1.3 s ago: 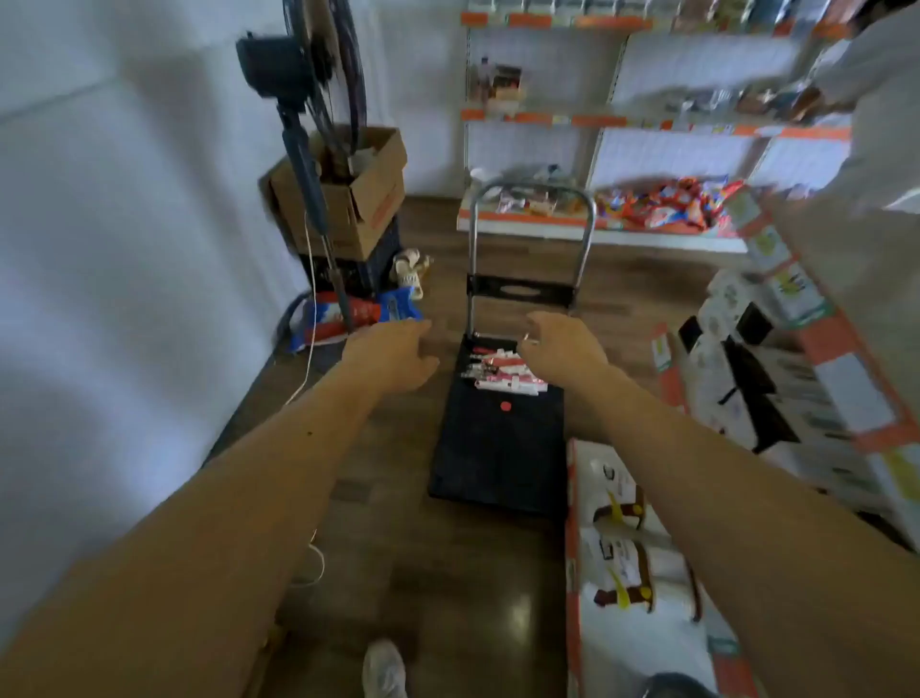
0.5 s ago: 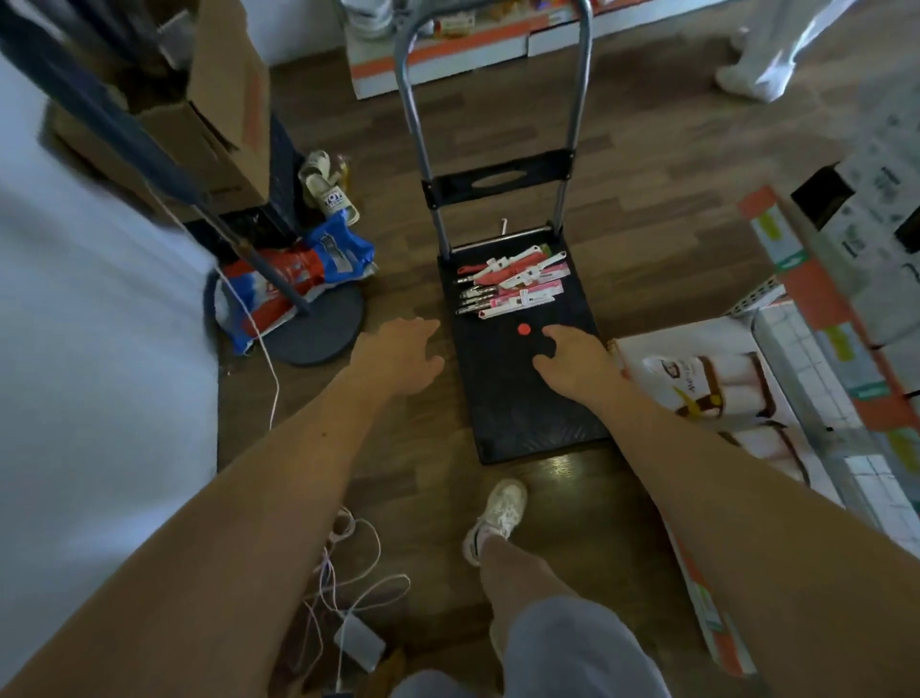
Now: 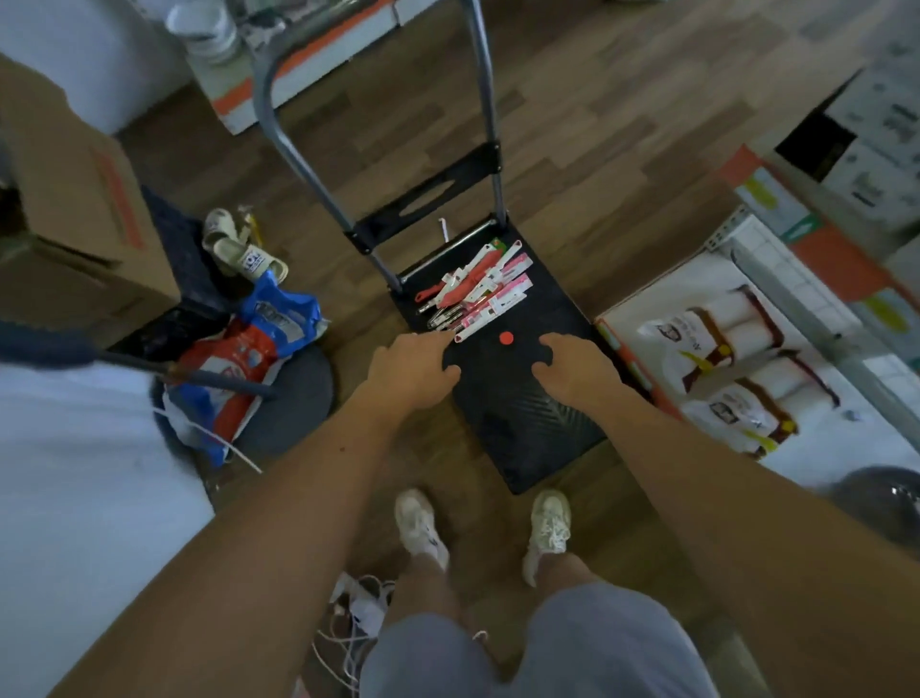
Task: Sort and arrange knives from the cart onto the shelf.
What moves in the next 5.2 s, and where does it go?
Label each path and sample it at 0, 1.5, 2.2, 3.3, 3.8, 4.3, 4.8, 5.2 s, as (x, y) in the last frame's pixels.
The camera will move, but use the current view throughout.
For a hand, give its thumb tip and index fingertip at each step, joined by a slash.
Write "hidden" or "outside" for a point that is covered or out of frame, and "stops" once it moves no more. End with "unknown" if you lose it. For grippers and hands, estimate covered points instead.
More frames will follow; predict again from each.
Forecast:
white sheathed knife: hidden (478, 320) (516, 347) (550, 434) stops
steel knife in pink packaging: hidden (481, 310) (493, 326) (538, 405) stops
left hand: (458, 361)/(452, 327) (460, 329)/(460, 319) (480, 337)/(473, 338) (526, 413)/(518, 409) (525, 409)/(523, 399) (498, 368)/(499, 350) (468, 336)/(465, 319) (469, 336)/(466, 318)
right hand: (535, 359)/(540, 329) (470, 325)/(471, 344) (499, 357)/(503, 362) (538, 439)/(536, 450) (540, 433)/(552, 438) (518, 388)/(530, 390) (479, 339)/(486, 346) (475, 333)/(486, 343)

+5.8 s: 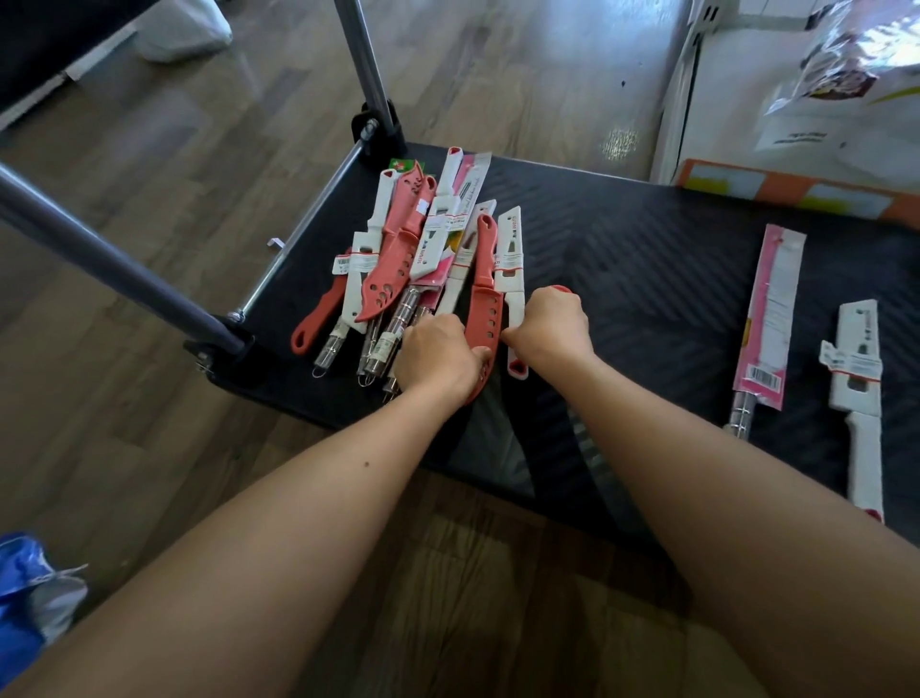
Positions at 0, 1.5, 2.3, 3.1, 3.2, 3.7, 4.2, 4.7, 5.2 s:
red sheathed knife: (483, 304) (540, 335) (624, 283) (683, 334) (683, 341) (676, 346) (674, 338) stops
white sheathed knife: (512, 288) (609, 307) (783, 268) (857, 384) (855, 387) (845, 395) (827, 385) stops
left hand: (488, 341)/(457, 332) (498, 286)/(513, 290) (645, 309)/(605, 309) (694, 357)/(674, 356) (689, 362)/(676, 363) (693, 372)/(665, 363) (707, 353)/(649, 305) (627, 320)/(595, 260) (451, 311)/(425, 252)
right hand: (515, 329)/(529, 331) (601, 339)/(633, 345) (768, 307)/(791, 309) (842, 423)/(868, 428) (838, 422)/(856, 426) (842, 429)/(852, 422) (815, 383)/(842, 348) (690, 325)/(702, 274) (503, 307)/(525, 289)

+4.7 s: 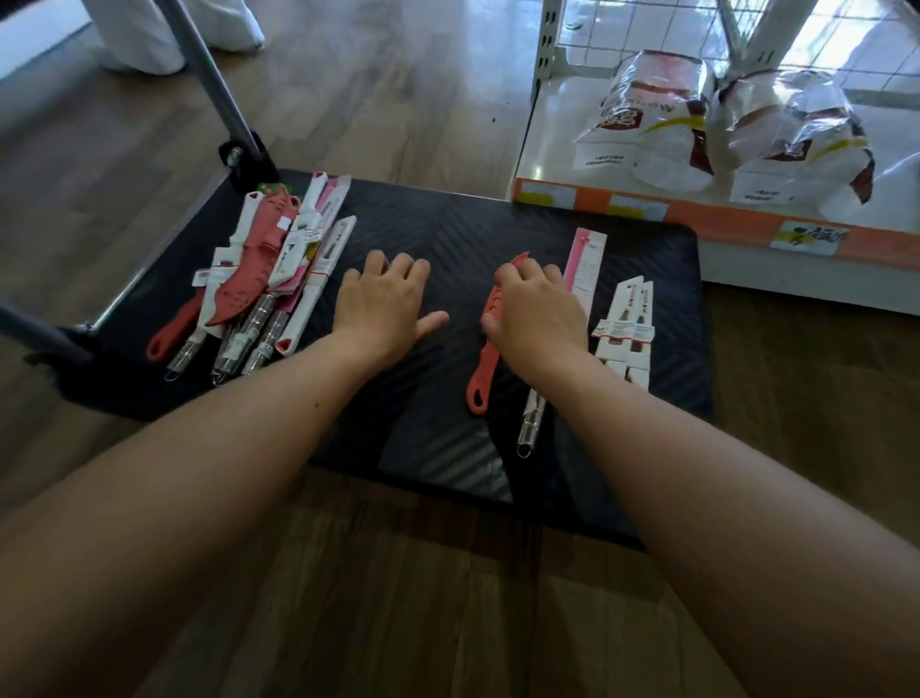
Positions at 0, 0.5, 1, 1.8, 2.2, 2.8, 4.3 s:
white sheathed knife: (316, 282) (316, 282) (316, 282) (314, 277) (316, 278) (310, 285) (620, 334)
steel knife in pink packaging: (287, 282) (287, 282) (287, 282) (290, 278) (289, 278) (287, 278) (552, 313)
left hand: (447, 306)/(421, 259) (296, 309)/(273, 260) (263, 322)/(236, 275) (258, 318)/(253, 297) (261, 322)/(249, 301) (283, 326)/(252, 328) (546, 364)/(521, 363)
right hand: (485, 304)/(496, 263) (336, 301)/(362, 286) (264, 314)/(302, 303) (284, 318)/(335, 301) (283, 325)/(332, 303) (304, 337)/(317, 332) (611, 363)/(627, 375)

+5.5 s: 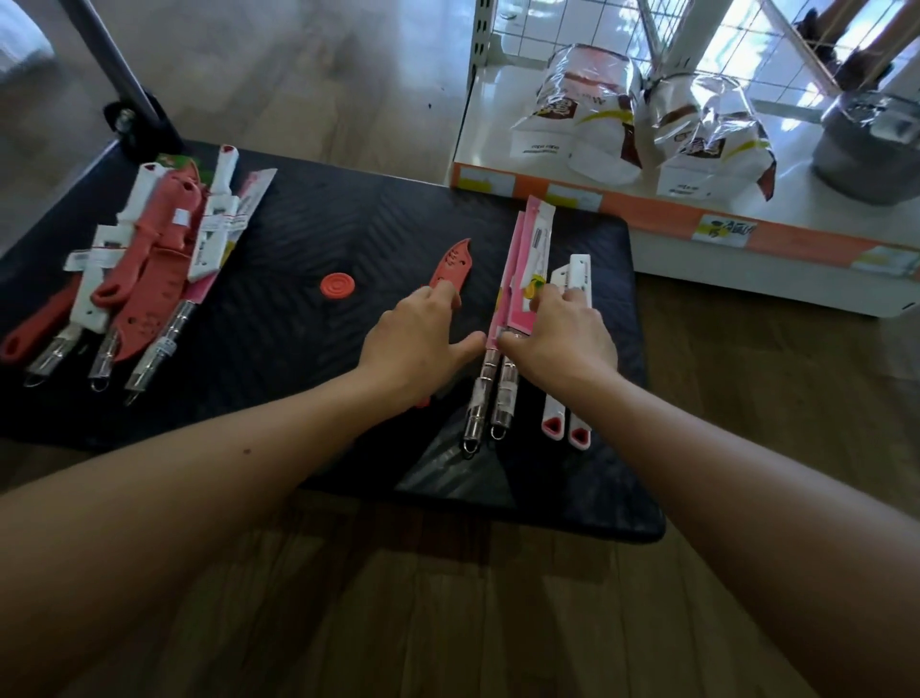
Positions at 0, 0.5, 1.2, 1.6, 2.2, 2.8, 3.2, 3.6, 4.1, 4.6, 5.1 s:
red sheathed knife: (141, 242) (141, 242) (141, 242) (141, 242) (140, 232) (148, 220) (247, 239) (358, 269) (423, 289) (421, 288) (408, 285)
steel knife in pink packaging: (197, 285) (197, 285) (197, 285) (197, 285) (192, 285) (229, 264) (306, 266) (431, 294) (505, 304) (468, 308) (468, 308)
left hand: (491, 329)/(458, 300) (321, 299)/(294, 273) (98, 258)/(72, 231) (138, 259)/(117, 237) (148, 271)/(125, 266) (169, 260)/(155, 282) (261, 277)/(251, 300) (368, 314)/(354, 332) (431, 334)/(420, 354) (430, 334)/(411, 342) (413, 347)/(395, 330)
right hand: (494, 325)/(534, 290) (366, 314)/(400, 283) (174, 285)/(220, 282) (156, 296)/(214, 295) (174, 310)/(194, 328) (222, 295)/(250, 318) (304, 300)/(331, 321) (433, 324)/(458, 354) (491, 334)/(501, 358) (499, 330)/(512, 346) (474, 336)/(480, 323)

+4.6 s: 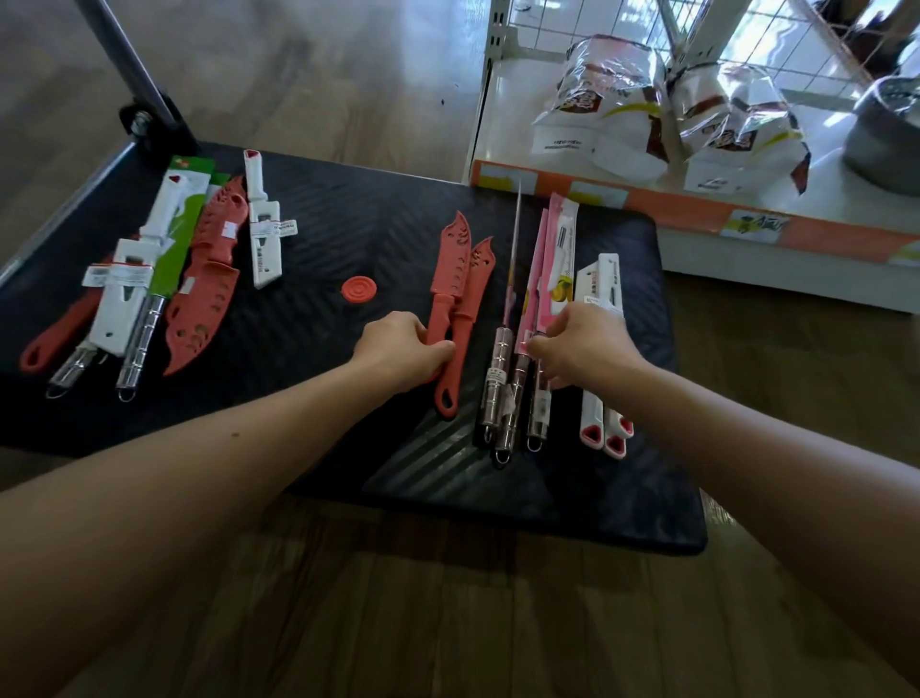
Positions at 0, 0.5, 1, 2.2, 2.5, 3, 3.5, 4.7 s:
red sheathed knife: (464, 322) (464, 322) (464, 322) (457, 313) (452, 313) (422, 308) stops
red sheathed knife: (446, 292) (433, 289) (433, 289) (434, 280) (428, 282) (411, 283) stops
steel knife in pink packaging: (509, 309) (509, 309) (485, 303) (508, 305) (505, 285) stops
left hand: (455, 339)/(436, 348) (438, 353)/(418, 336) (463, 350)/(447, 287) (468, 352)/(484, 302) (466, 352)/(472, 301) (439, 345)/(442, 282) (267, 328)/(267, 267) (153, 297)/(138, 236)
right hand: (527, 335)/(541, 351) (503, 342)/(508, 327) (464, 346)/(463, 312) (482, 348)/(486, 315) (484, 345)/(486, 312) (466, 334)/(470, 298) (304, 315)/(311, 285) (220, 269)/(188, 229)

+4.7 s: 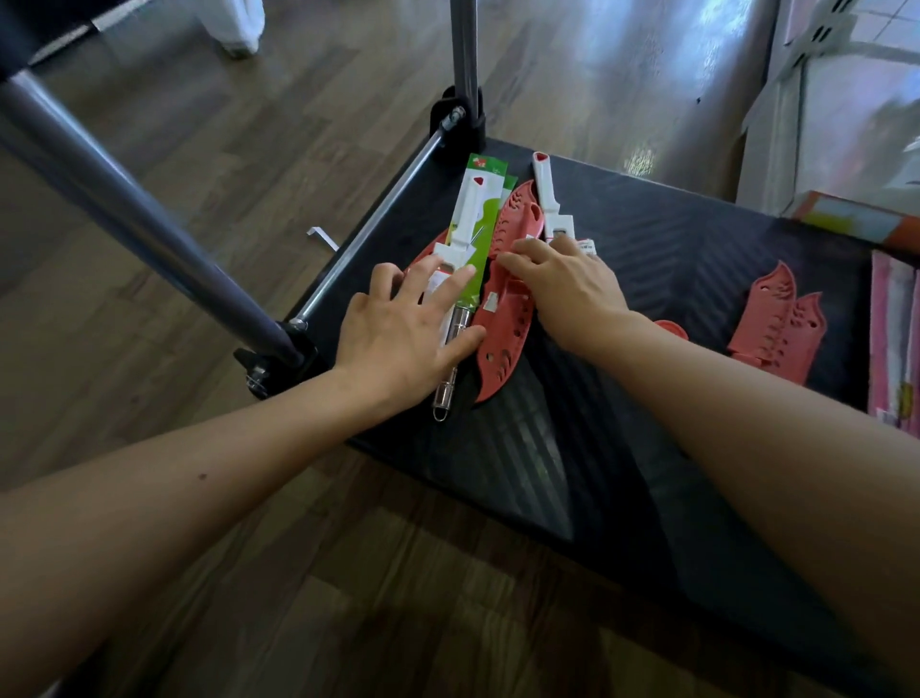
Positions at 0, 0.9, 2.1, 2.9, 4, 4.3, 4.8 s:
red sheathed knife: (513, 295) (547, 331) (701, 265) (824, 376) (782, 392) stops
steel knife in green packaging: (471, 281) (479, 280) (577, 251) (684, 293) (663, 317) stops
left hand: (481, 320)/(469, 249) (458, 366)/(446, 329) (589, 335)/(568, 333) (699, 372)/(669, 368) (686, 381)/(648, 362) (675, 363)/(634, 336) (772, 351)/(716, 307)
right hand: (521, 290)/(496, 242) (573, 295)/(542, 271) (672, 302)/(672, 316) (789, 396)/(807, 424) (758, 378)/(777, 403) (734, 390)/(753, 404) (750, 348)/(745, 324)

